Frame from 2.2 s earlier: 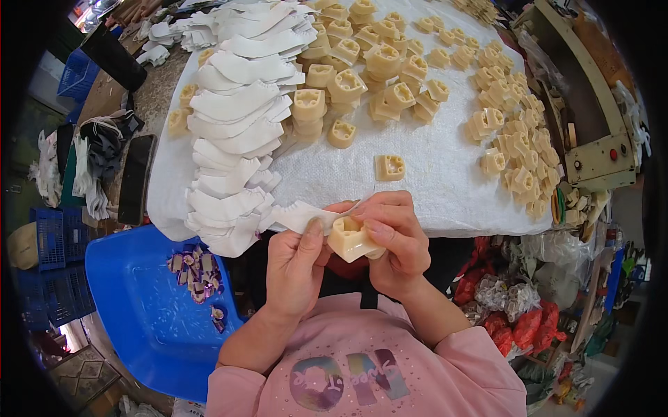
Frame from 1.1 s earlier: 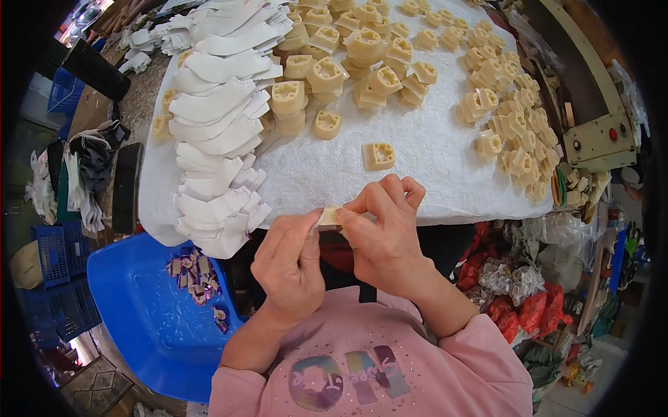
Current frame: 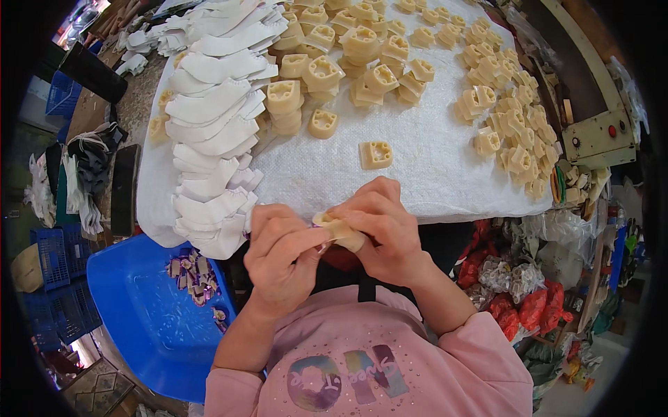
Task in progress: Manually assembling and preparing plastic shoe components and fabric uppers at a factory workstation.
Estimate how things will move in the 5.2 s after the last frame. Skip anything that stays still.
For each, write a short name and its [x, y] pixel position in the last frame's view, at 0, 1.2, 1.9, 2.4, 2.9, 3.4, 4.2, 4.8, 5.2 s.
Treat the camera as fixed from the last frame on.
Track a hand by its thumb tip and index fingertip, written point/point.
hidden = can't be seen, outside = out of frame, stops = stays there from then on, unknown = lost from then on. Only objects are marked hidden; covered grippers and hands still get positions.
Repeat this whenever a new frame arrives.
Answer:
beige plastic shoe heel: [330, 223] [340, 218] [331, 221] [345, 219] [349, 219] [335, 229] [327, 231] [325, 218] [337, 231]
white and purple covering strip: [318, 221] [328, 221] [311, 218] [330, 218] [334, 224] [323, 217] [317, 219] [323, 214] [329, 248]
left hand: [326, 232]/[324, 233] [326, 231]/[326, 231] [320, 220]/[312, 216] [343, 221]/[335, 209] [343, 240]/[342, 238] [330, 234]/[329, 189] [310, 226]/[308, 188] [372, 270]/[336, 189] [336, 244]/[327, 205]
right hand: [344, 238]/[340, 223] [362, 217]/[341, 209] [354, 205]/[336, 183] [351, 213]/[351, 203] [353, 230]/[340, 193] [336, 240]/[337, 204] [340, 237]/[318, 207] [319, 236]/[328, 207] [351, 201]/[340, 208]

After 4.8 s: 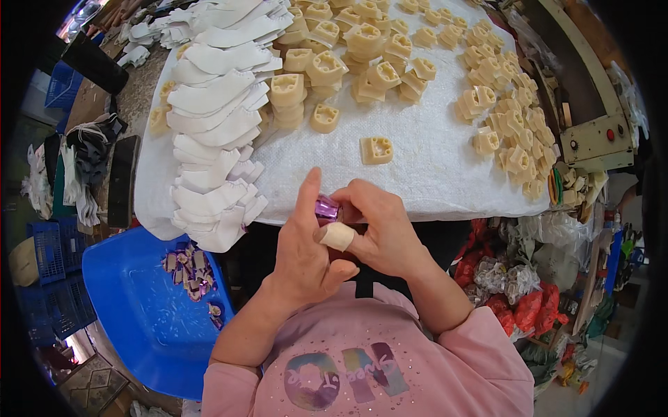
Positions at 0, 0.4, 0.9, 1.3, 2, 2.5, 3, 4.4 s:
beige plastic shoe heel: [327, 212] [339, 225] [344, 227] [339, 222] [283, 222] [173, 269] hidden hidden
white and purple covering strip: [326, 207] [330, 242] [342, 246] [348, 238] [284, 211] [177, 259] hidden hidden
left hand: [373, 264]/[340, 182] [337, 238]/[329, 198] [345, 233]/[331, 206] [349, 227]/[330, 208] [255, 226]/[309, 221] [181, 270]/[160, 261] [221, 259]/[189, 237] [220, 250]/[185, 224]
right hand: [321, 230]/[329, 201] [353, 195]/[342, 202] [360, 201]/[346, 210] [359, 192]/[330, 192] [339, 210]/[322, 187] [274, 235]/[257, 222] [246, 245]/[229, 238] [245, 240]/[233, 239]

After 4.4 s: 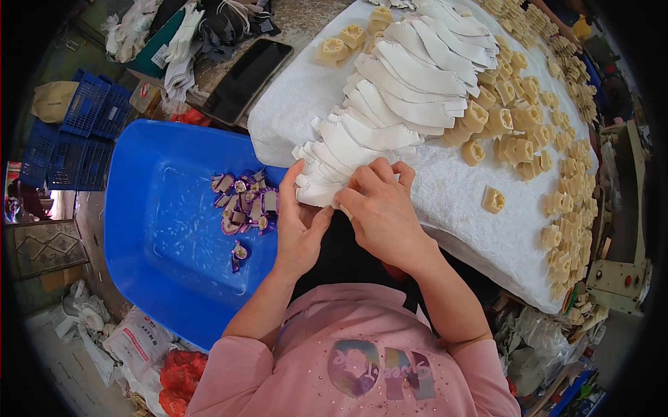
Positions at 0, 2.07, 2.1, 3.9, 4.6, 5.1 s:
beige plastic shoe heel: [494, 200] [494, 200] [494, 200] [468, 243] [448, 227] [453, 233]
white and purple covering strip: hidden [415, 198] [418, 200] [435, 219] [431, 223] [443, 231]
left hand: [333, 205]/[303, 159] [423, 220]/[434, 202] [423, 210]/[436, 197] [436, 229]/[446, 215] [429, 224]/[428, 219] [436, 241]/[443, 220]
right hand: [356, 208]/[346, 202] [427, 234]/[435, 222] [428, 235]/[436, 223] [456, 241]/[486, 235] [450, 249]/[453, 244] [446, 243]/[455, 236]

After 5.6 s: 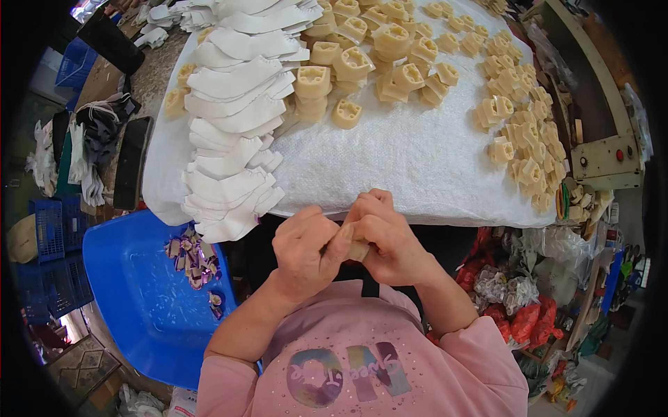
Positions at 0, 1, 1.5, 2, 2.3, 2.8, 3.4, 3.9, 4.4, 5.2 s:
beige plastic shoe heel: [350, 222] [360, 233] [356, 222] [329, 235] [337, 221] [344, 214] [356, 212] [335, 226] [351, 231] [333, 211]
white and purple covering strip: [348, 219] [371, 222] [367, 225] [355, 217] [347, 212] [337, 212] [336, 210] [335, 207] [348, 220] [330, 201]
left hand: [349, 231]/[341, 230] [347, 241]/[354, 237] [341, 233]/[352, 225] [338, 240]/[329, 247] [338, 219]/[322, 208] [352, 216]/[341, 207] [344, 246]/[345, 224] [329, 227]/[331, 178] [338, 223]/[339, 177] [347, 231]/[312, 163]
right hand: [352, 245]/[347, 240] [399, 228]/[378, 216] [373, 228]/[358, 220] [337, 238]/[335, 217] [367, 202]/[349, 185] [354, 214]/[367, 208] [367, 230]/[360, 186] [349, 240]/[355, 200] [348, 225]/[331, 212] [347, 212]/[360, 194]

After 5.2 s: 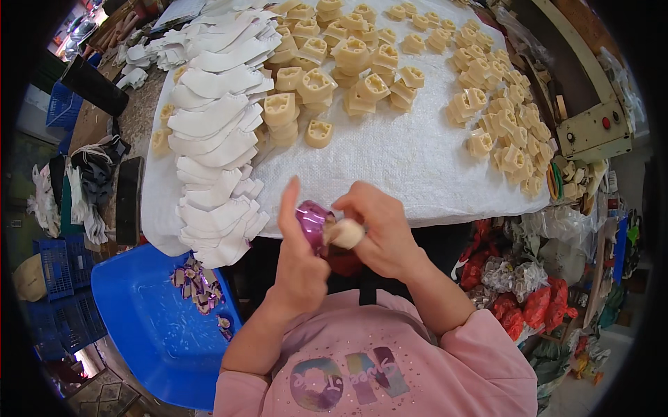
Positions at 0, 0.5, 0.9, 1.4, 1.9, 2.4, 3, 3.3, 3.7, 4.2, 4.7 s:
beige plastic shoe heel: [316, 226] [332, 234] [331, 240] [331, 234] [323, 226] [214, 275] hidden hidden hidden hidden hidden
white and purple covering strip: [310, 218] [325, 251] [331, 255] [337, 248] [327, 242] [218, 268] hidden hidden hidden hidden hidden
beige plastic shoe heel: [318, 133] [318, 133] [318, 133] [318, 133] [318, 133] [318, 133] [318, 133] [318, 133] [318, 133] [319, 132] [351, 146]
white and purple covering strip: hidden hidden hidden hidden hidden hidden hidden [208, 228] [303, 159] [280, 209] [276, 212]
left hand: [325, 245]/[291, 185] [331, 245]/[327, 210] [338, 248]/[331, 205] [344, 228]/[324, 202] [328, 225]/[308, 193] [226, 267]/[202, 259] [214, 253]/[209, 248] [211, 248]/[207, 240] [206, 250]/[195, 236] [268, 213]/[289, 197] [258, 214]/[283, 198]
right hand: [327, 227]/[339, 207] [347, 197]/[338, 213] [338, 230]/[338, 220] [342, 215]/[331, 205] [333, 213]/[323, 197] [280, 235]/[265, 215] [222, 216]/[213, 208] [232, 222]/[220, 223] [311, 187]/[313, 173] [323, 149]/[321, 120] [362, 165]/[353, 138]

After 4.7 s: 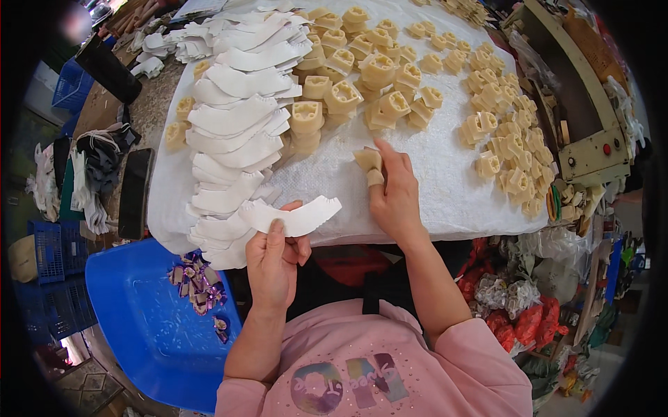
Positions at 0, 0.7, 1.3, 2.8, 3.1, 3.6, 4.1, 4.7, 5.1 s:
beige plastic shoe heel: [367, 160] [359, 256] [350, 245] [354, 261] [316, 230] [351, 255] [349, 241] [356, 247] [355, 239]
white and purple covering strip: [292, 219] [317, 233] [308, 240] hidden [332, 216] [361, 239] [359, 243] [343, 250] [337, 241]
left hand: [275, 220]/[299, 205] [316, 239]/[338, 217] [321, 253]/[334, 224] [353, 254]/[345, 253] [316, 248]/[320, 248] [342, 266]/[343, 266] [340, 254]/[344, 247] [348, 257]/[340, 261] [352, 240]/[345, 230]
right hand: [376, 178]/[370, 152] [362, 249]/[370, 243] [351, 242]/[362, 233] [352, 265]/[350, 254] [336, 278]/[348, 246] [389, 238]/[368, 230] [367, 244]/[353, 233] [348, 239]/[338, 216] [361, 237]/[360, 224]

